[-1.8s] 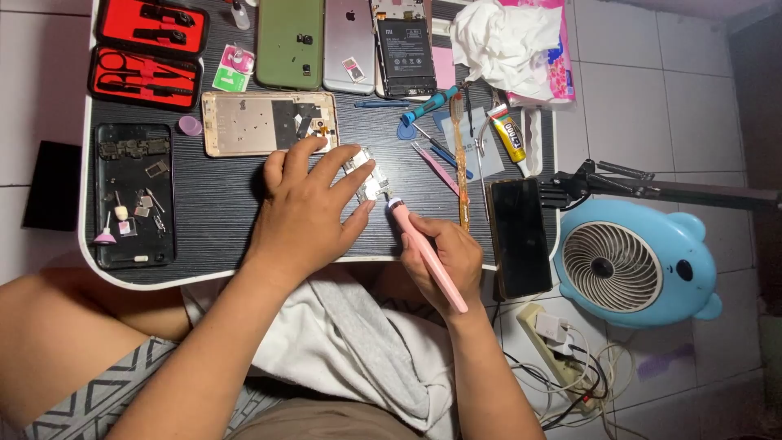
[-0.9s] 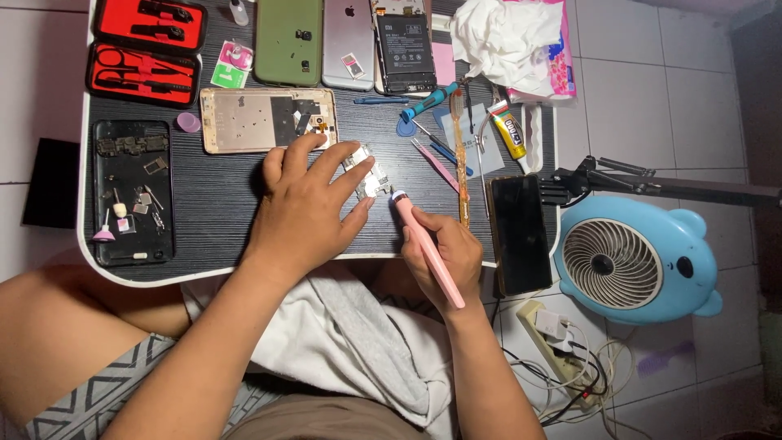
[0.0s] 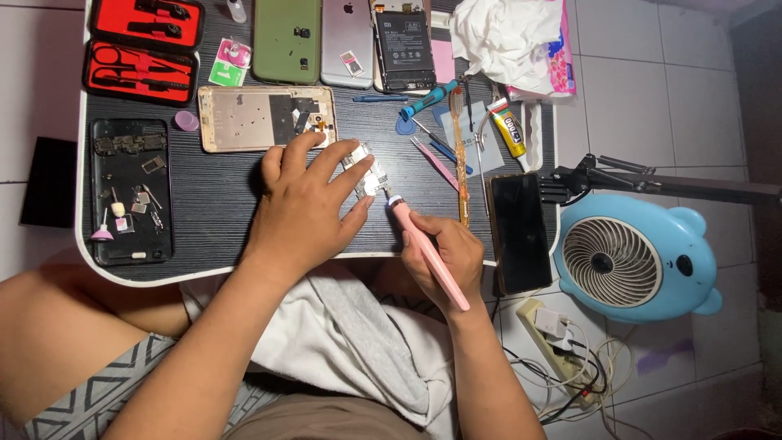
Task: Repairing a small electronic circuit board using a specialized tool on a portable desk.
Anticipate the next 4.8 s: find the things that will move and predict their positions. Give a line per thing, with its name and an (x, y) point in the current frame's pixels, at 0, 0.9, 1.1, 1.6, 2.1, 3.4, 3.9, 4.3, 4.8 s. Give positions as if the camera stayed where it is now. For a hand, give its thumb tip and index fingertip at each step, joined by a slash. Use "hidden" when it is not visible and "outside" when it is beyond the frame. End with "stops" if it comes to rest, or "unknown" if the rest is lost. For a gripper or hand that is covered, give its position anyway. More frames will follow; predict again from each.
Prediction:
pink rotary grinding pen: (428, 252) (433, 247) (432, 258) (425, 254) (423, 253) (439, 262) (447, 265) (449, 240) (424, 245)
left hand: (367, 195)/(370, 164) (362, 197)/(371, 167) (353, 194)/(369, 162) (359, 193)/(369, 165) (359, 193)/(369, 165) (433, 264)/(416, 308) (442, 275)/(419, 303) (379, 248)/(377, 252) (354, 190)/(362, 160)
right hand: (408, 234)/(414, 222) (411, 234)/(415, 214) (405, 243)/(411, 224) (402, 240)/(408, 223) (400, 241)/(405, 224) (458, 302)/(424, 235) (456, 308)/(426, 235) (428, 221)/(429, 194) (404, 231)/(405, 208)

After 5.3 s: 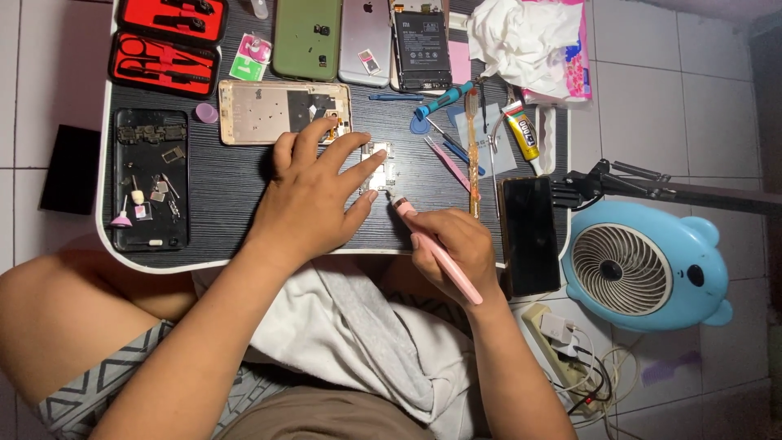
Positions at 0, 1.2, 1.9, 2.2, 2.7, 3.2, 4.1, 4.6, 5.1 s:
pink rotary grinding pen: (437, 249) (441, 246) (440, 249) (439, 248) (439, 247) (438, 247) (447, 250) (472, 245) (453, 262)
left hand: (372, 189)/(378, 161) (372, 190)/(378, 162) (372, 191)/(379, 163) (372, 190)/(379, 162) (373, 192)/(379, 164) (373, 191)/(379, 166) (373, 192)/(378, 164) (382, 196)/(376, 167) (444, 262)/(434, 258)
right hand: (412, 237)/(407, 218) (426, 243)/(410, 224) (424, 248)/(405, 228) (423, 246)/(406, 227) (426, 244)/(407, 225) (423, 244)/(404, 224) (430, 249)/(411, 215) (481, 259)/(449, 202) (444, 283)/(441, 219)

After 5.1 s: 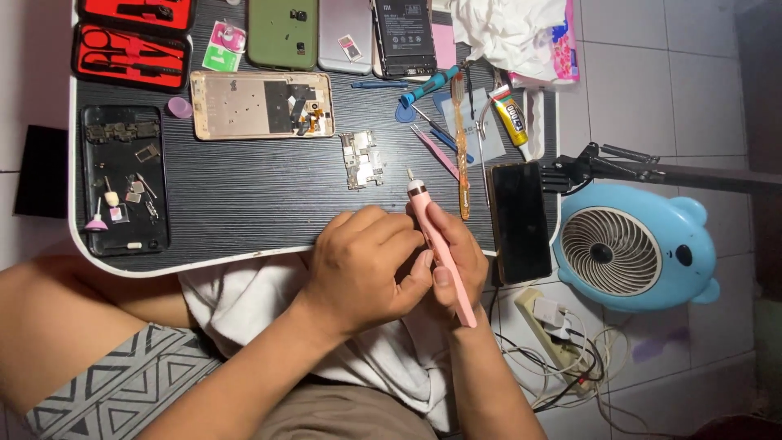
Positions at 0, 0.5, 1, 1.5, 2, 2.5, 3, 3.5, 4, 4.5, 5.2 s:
pink rotary grinding pen: (441, 252) (446, 245) (456, 218) (460, 212) (461, 214) (466, 215) (469, 220) (469, 226) (456, 230) (475, 221) (440, 228)
left hand: (431, 252)/(421, 248) (411, 231)/(398, 235) (366, 175)/(369, 147) (454, 243)/(450, 206) (452, 242)/(454, 212) (462, 242)/(460, 212) (467, 238)/(466, 219) (460, 232)/(459, 221) (445, 225)/(436, 237) (375, 170)/(365, 159) (361, 175)/(368, 138)
right hand: (432, 273)/(428, 207) (430, 252)/(435, 197) (427, 202)/(428, 168) (510, 237)/(454, 157) (495, 230)/(456, 156) (520, 255)/(466, 158) (515, 254)/(470, 161) (498, 275)/(475, 166) (466, 277)/(464, 173) (449, 206)/(465, 165) (410, 209)/(412, 191)

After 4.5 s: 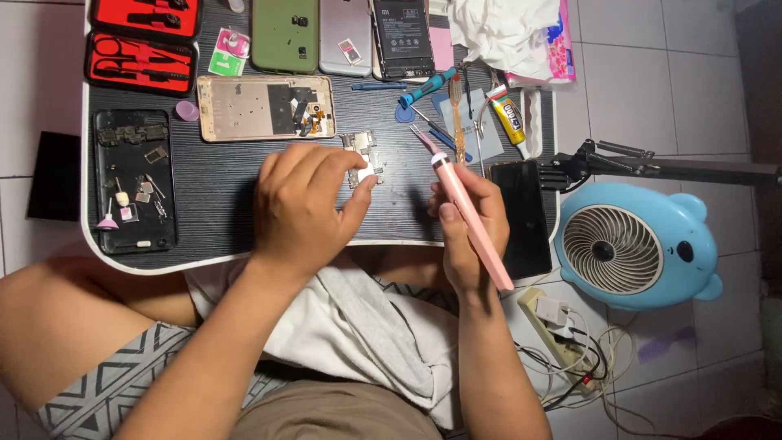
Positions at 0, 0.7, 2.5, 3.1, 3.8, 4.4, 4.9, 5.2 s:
pink rotary grinding pen: (470, 220) (436, 228) stops
left hand: (372, 172)/(362, 161) (359, 177)/(365, 141) outside (368, 185)/(376, 122) (368, 184)/(375, 127) stops
right hand: (444, 206)/(459, 166) (407, 210)/(409, 192) (410, 213)/(413, 195) stops

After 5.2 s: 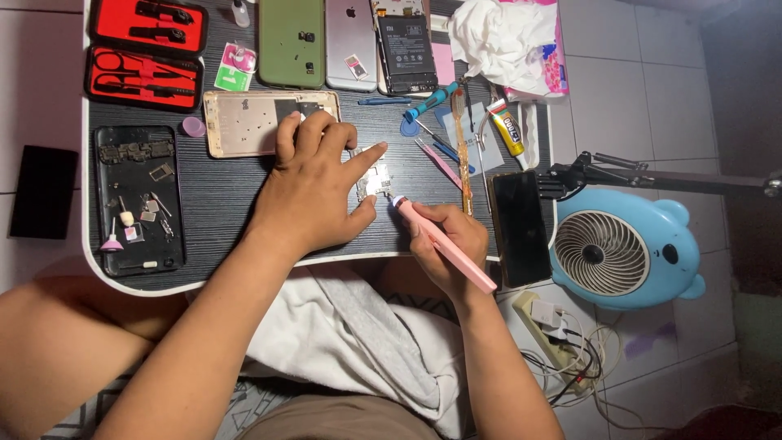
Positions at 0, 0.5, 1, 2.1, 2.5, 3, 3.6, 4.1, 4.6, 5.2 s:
pink rotary grinding pen: (444, 243) (440, 240) (438, 240) (462, 228) (456, 209) (457, 210) (452, 216) (435, 244) stops
right hand: (414, 232)/(418, 213) (411, 231)/(414, 211) (409, 229)/(413, 208) (426, 218)/(434, 196) (416, 202)/(415, 196) (417, 201)/(416, 196) (407, 207)/(413, 198) (418, 241)/(420, 213) (411, 238)/(413, 218) (411, 240)/(414, 217)

